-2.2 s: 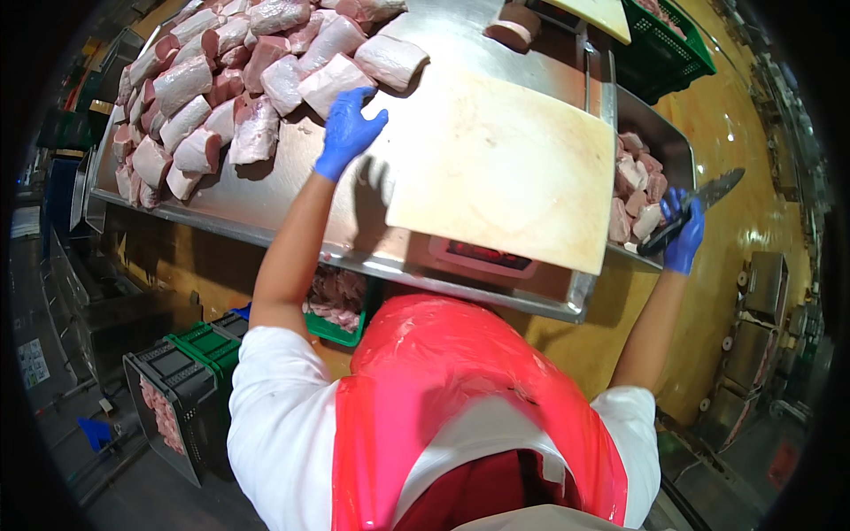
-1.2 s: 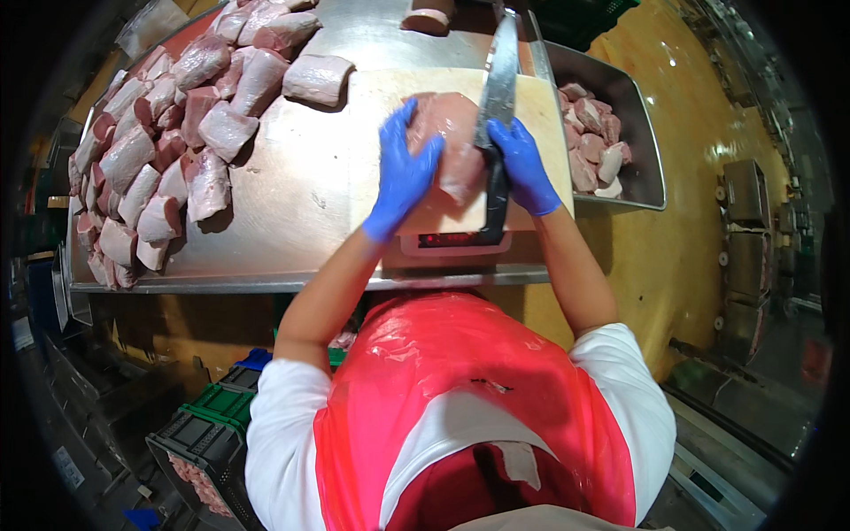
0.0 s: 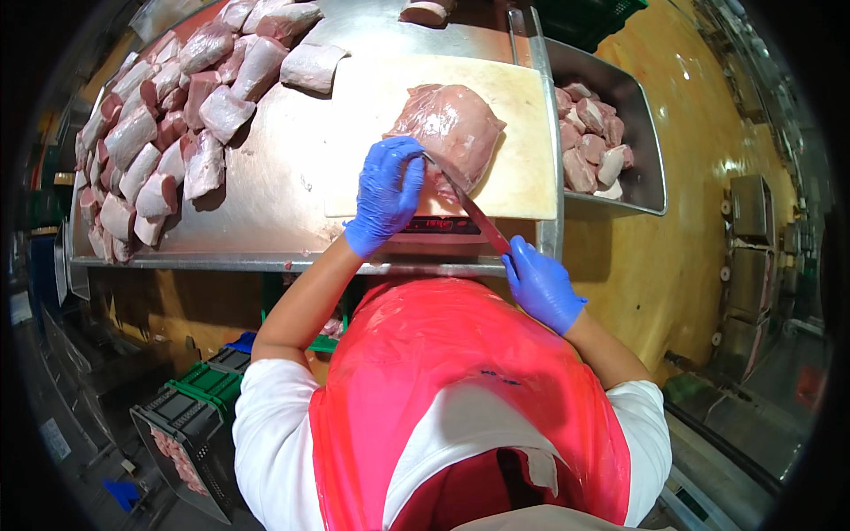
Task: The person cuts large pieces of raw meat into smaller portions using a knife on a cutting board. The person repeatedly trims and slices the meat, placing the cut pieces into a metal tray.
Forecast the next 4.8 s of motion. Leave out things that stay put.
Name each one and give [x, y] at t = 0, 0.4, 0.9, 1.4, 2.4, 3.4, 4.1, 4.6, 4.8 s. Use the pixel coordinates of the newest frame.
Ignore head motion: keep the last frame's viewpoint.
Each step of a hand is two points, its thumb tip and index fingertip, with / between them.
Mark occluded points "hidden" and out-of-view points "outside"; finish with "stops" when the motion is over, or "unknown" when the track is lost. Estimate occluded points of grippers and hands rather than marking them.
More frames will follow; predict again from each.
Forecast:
large black-handled knife: [481, 220] [566, 205] [441, 180] [403, 115] [514, 135] [527, 214] [431, 176] [535, 84] [489, 120]
rounded pork loin chunk: [449, 133] [444, 135] [437, 128] [437, 128] [437, 128] [437, 128] [437, 128] [437, 128] [405, 132]
left hand: [417, 161]/[420, 143] [418, 186]/[437, 169] [393, 178]/[393, 171] [401, 163]/[394, 153] [270, 284]/[268, 268] [397, 177]/[392, 166] [429, 203]/[424, 204] [309, 289]/[306, 292] [361, 173]/[345, 145]
right hand: [508, 260]/[516, 254] [559, 244]/[561, 240] [463, 217]/[473, 208] [419, 154]/[428, 145] [510, 147]/[511, 153] [575, 239]/[583, 233] [477, 213]/[469, 199] [527, 88]/[529, 96] [481, 112]/[473, 118]

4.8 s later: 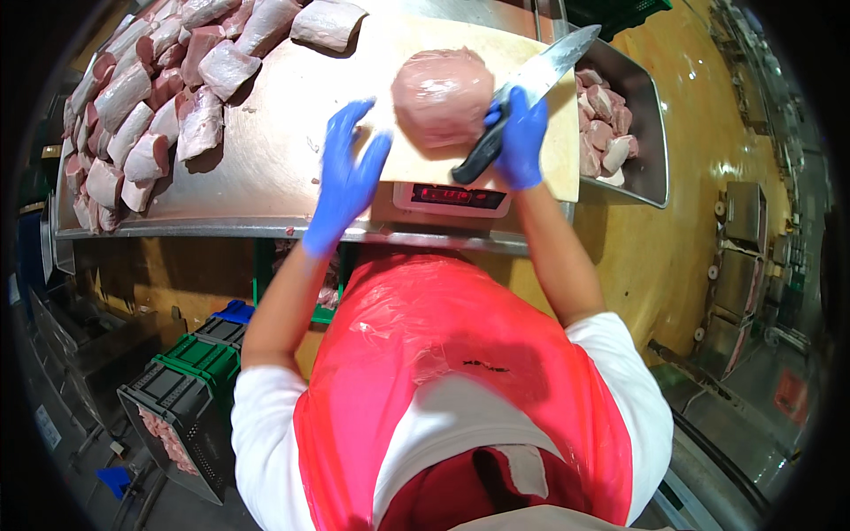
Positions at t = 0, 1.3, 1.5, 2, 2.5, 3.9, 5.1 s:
large black-handled knife: [522, 96] [521, 127] [422, 107] [482, 143] [463, 170] [507, 94] [450, 103]
rounded pork loin chunk: [442, 97] [453, 104] [459, 101] [451, 105] [465, 107] [453, 103] [454, 101]
thin pork trimming: hidden hidden hidden [417, 143] [415, 122] hidden hidden
left hand: [384, 137]/[367, 106] [440, 160]/[438, 150] [435, 164]/[430, 160] [402, 160]/[388, 161] [395, 119]/[385, 116] [426, 63]/[433, 51] [405, 117]/[389, 111]
right hand: [515, 87]/[505, 92] [534, 182]/[535, 177] [462, 161]/[468, 151] [500, 206]/[508, 200] [495, 233]/[497, 210] [495, 121]/[490, 123] [461, 135]/[466, 85]

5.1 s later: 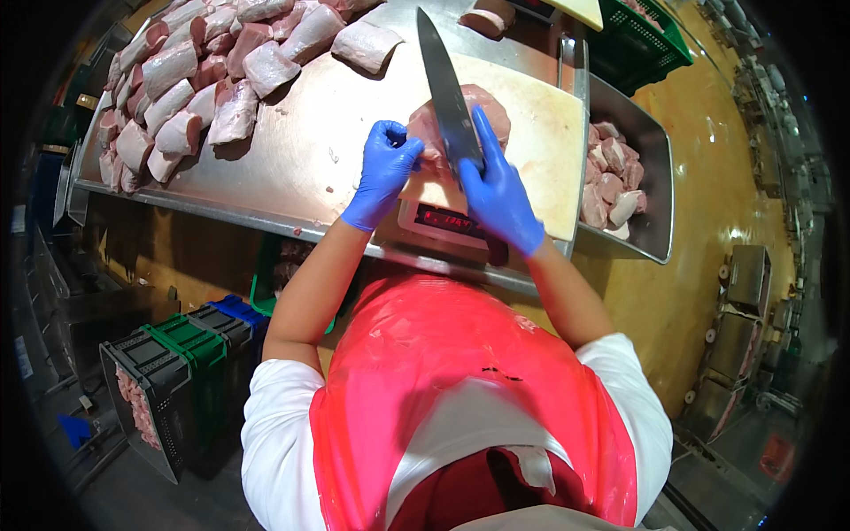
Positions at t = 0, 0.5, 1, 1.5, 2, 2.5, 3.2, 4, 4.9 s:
large black-handled knife: [458, 133] [509, 225] [426, 100] [503, 241] [493, 114] [469, 205] [519, 138] [586, 199] [582, 214]
rounded pork loin chunk: [458, 129] [451, 118] [451, 118] [451, 118] [451, 118] [451, 118] [456, 147] [493, 133] [575, 160]
broad lean pork slice: hidden [420, 153] [417, 138] [404, 115] [404, 160] [358, 109] hidden hidden hidden
left hand: [417, 142]/[404, 134] [400, 146]/[387, 133] [410, 159]/[408, 145] [397, 103]/[402, 86] [403, 196]/[403, 174] [348, 116]/[346, 110] [423, 135]/[417, 111] [494, 127]/[458, 99] [386, 48]/[384, 35]
right hand: [464, 164]/[475, 118] [561, 294]/[536, 246] [430, 137]/[440, 88] [554, 328]/[531, 269] [474, 164]/[504, 121] [508, 289]/[493, 224] [509, 134]/[510, 128] [572, 220]/[565, 212] [564, 237]/[560, 233]

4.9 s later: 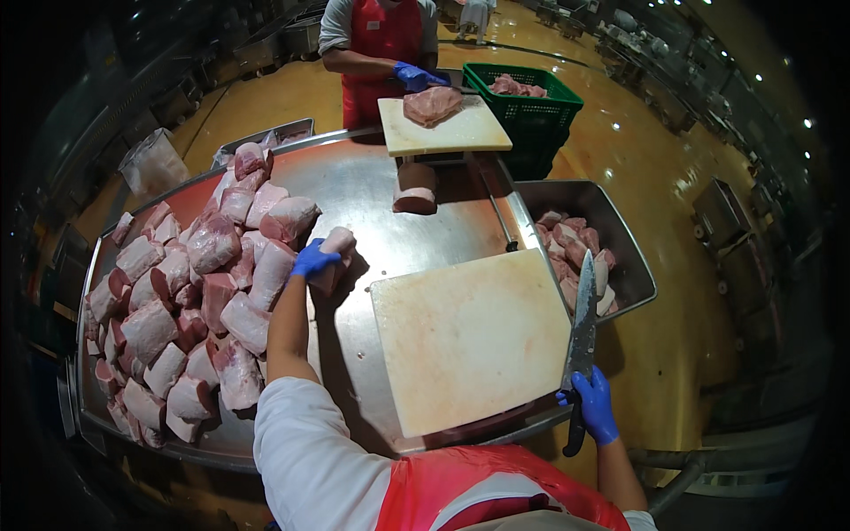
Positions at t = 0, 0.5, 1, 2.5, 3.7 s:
large black-handled knife: [580, 345] [532, 323] [504, 278] [452, 332] [454, 366]
rounded pork loin chunk: [542, 281] [570, 269] stops
oblong fat-capped pork loin chunk: [332, 258] [364, 299] [481, 333] [495, 335] [495, 335]
left hand: [340, 259]/[330, 242] [388, 316]/[400, 303] [470, 346]/[457, 320] [450, 359]/[444, 358] [484, 415]/[480, 415]
right hand: [576, 374]/[570, 369] [532, 348]/[518, 338] [502, 287]/[497, 285] [478, 367]/[468, 324] [498, 390]/[475, 366]

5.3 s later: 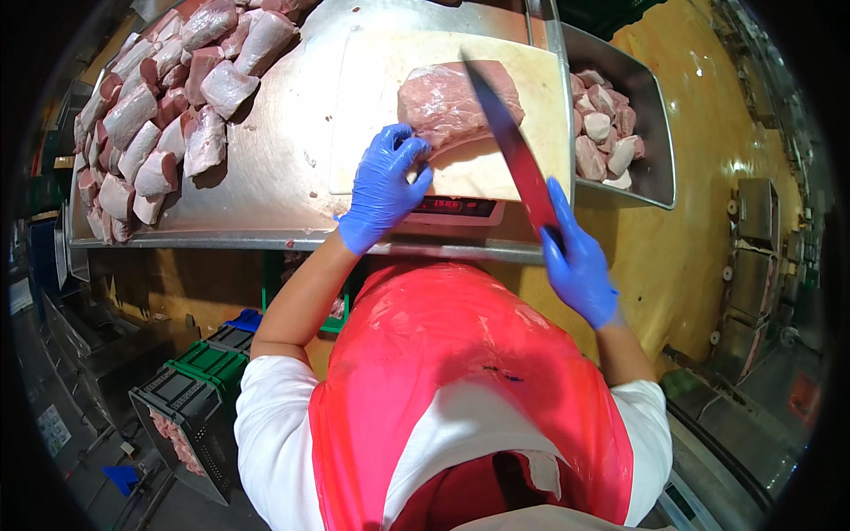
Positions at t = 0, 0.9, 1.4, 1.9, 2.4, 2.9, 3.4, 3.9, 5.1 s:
large black-handled knife: [521, 166] [404, 74] [432, 161] [533, 146] [596, 157] [533, 122] [550, 101] [441, 130] [425, 138]
oblong fat-capped pork loin chunk: [460, 106] [468, 102] [468, 102] [468, 102] [456, 97] [413, 135] [465, 115] stops
fatty pork trimming: hidden [414, 139] [395, 101] [249, 236] hidden hidden hidden hidden hidden
left hand: [422, 156]/[418, 147] [399, 160]/[392, 151] [377, 119]/[388, 93] [234, 243]/[227, 238] [523, 143]/[525, 132] [400, 127]/[367, 104] [415, 146]/[410, 105] [363, 144]/[361, 129] [401, 100]/[394, 98]
right hand: [547, 232]/[552, 179] [433, 160]/[424, 96] [462, 264]/[453, 194] [526, 158]/[527, 149] [580, 181]/[582, 170] [524, 139]/[523, 125] [538, 102]/[543, 92] [453, 159]/[467, 116] [441, 218]/[445, 149]

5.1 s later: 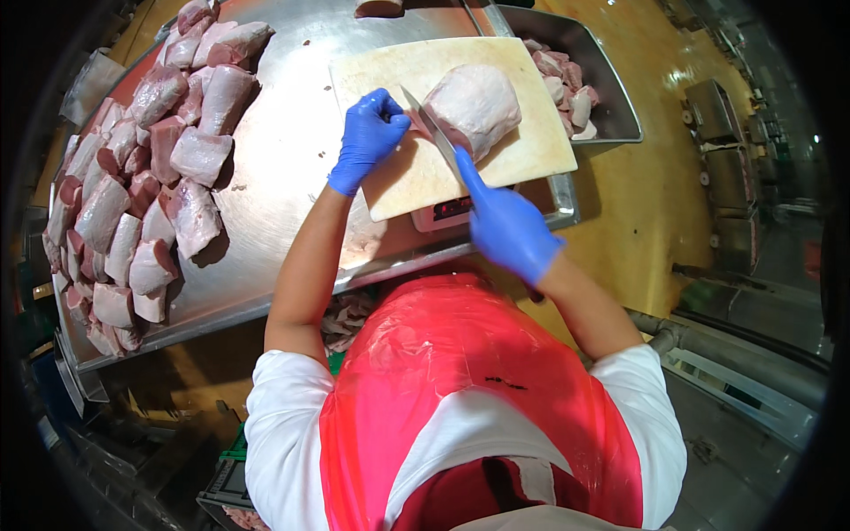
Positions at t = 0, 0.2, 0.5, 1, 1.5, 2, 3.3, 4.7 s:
large black-handled knife: [445, 146] [457, 154] [476, 108] [466, 129] [546, 189] [436, 126] [546, 139] [470, 132]
small lean pork scrap: [416, 122] [401, 146] [330, 304] hidden hidden hidden hidden hidden
small pink pork scrap: hidden hidden hidden hidden hidden [438, 155] [324, 196] hidden
left hand: [402, 116]/[394, 116] [394, 152]/[386, 152] [318, 305]/[313, 298] [392, 217]/[390, 210] [458, 175]/[439, 155] [444, 158]/[438, 158] [305, 192]/[307, 188] [416, 186]/[413, 177]
right hand: [483, 214]/[467, 151] [504, 230]/[487, 171] [506, 150]/[496, 115] [501, 167]/[490, 123] [587, 218]/[575, 181] [491, 183]/[466, 137] [557, 179]/[560, 139] [513, 157]/[516, 148]

